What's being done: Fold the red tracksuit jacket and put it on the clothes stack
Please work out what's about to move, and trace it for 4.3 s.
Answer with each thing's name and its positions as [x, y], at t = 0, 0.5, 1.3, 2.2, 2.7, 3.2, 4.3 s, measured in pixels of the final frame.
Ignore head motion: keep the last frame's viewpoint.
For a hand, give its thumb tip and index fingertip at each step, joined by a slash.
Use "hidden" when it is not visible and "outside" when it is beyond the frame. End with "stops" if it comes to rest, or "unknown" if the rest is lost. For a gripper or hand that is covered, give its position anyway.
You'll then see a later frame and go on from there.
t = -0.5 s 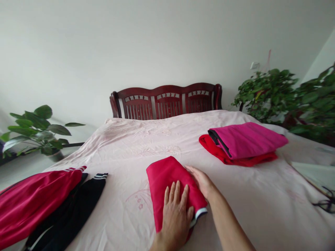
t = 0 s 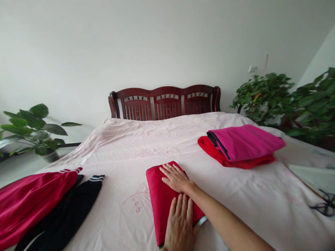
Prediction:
red tracksuit jacket with navy and white trim: [172, 199] [174, 199] [175, 202] [229, 142] hidden hidden [241, 135]
left hand: [201, 227]/[193, 199] [191, 248]/[196, 235] [157, 194]/[152, 186] [159, 193]/[155, 187] unknown
right hand: [162, 179]/[160, 168] [174, 171]/[177, 162] [182, 181]/[179, 185] [246, 131]/[247, 125] unknown

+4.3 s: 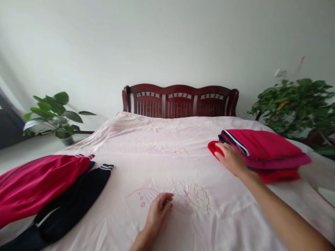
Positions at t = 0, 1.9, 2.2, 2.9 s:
red zip jacket with blue badge: [39, 181] [120, 187] [123, 184] [170, 198]
left hand: [171, 202]/[173, 197] [121, 173]/[126, 160] [107, 223]/[123, 197] outside/[201, 228]
right hand: [217, 154]/[215, 146] [194, 195]/[190, 185] [191, 197]/[187, 187] [223, 162]/[220, 157]

